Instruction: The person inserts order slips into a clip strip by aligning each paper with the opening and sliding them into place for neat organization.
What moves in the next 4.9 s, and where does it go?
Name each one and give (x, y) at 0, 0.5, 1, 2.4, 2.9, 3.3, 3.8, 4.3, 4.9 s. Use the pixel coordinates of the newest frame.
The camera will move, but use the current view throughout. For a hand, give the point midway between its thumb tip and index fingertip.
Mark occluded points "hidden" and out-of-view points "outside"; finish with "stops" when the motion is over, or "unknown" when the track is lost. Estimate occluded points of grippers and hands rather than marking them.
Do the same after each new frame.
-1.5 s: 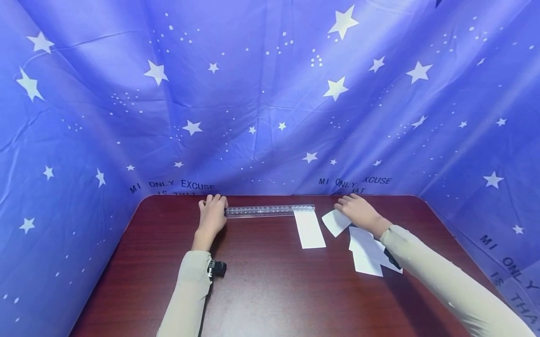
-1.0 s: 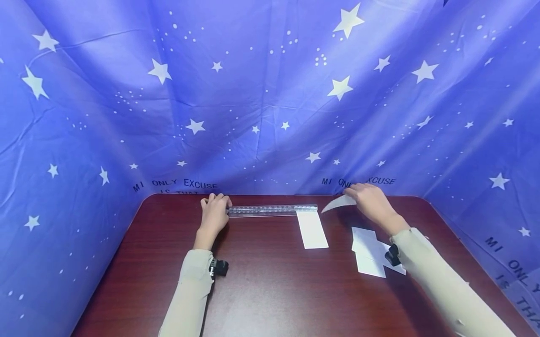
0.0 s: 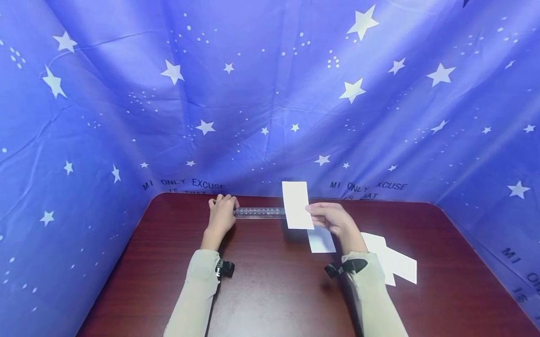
white paper order slip: (297, 205) (276, 208) (259, 227) (238, 236) stops
right hand: (315, 211) (291, 213) (277, 226) (254, 233) (253, 233) (254, 232) stops

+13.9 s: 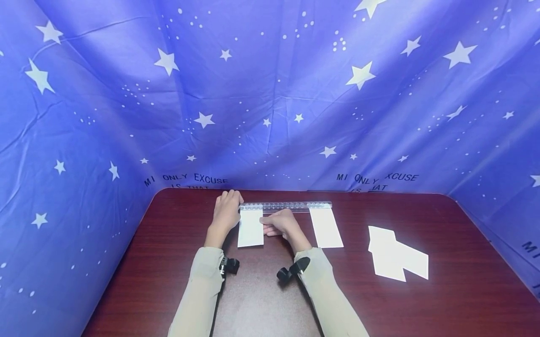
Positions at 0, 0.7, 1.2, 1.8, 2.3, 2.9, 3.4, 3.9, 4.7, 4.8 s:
white paper order slip: (251, 227) (253, 226) (254, 227) (256, 226) (258, 226) (259, 227) (261, 225) (263, 226) stops
right hand: (268, 223) (270, 222) (270, 222) (273, 222) (273, 222) (275, 222) (277, 222) (279, 220) stops

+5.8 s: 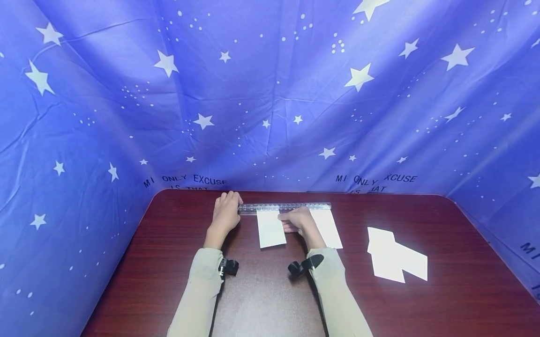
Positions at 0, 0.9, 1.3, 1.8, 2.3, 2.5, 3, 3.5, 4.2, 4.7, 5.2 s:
white paper order slip: (271, 227) (273, 225) (271, 228) (273, 227) (275, 227) (275, 228) (276, 227) (279, 226) (281, 225) stops
right hand: (286, 219) (289, 220) (289, 220) (289, 220) (292, 221) (292, 220) (294, 218) (296, 219) stops

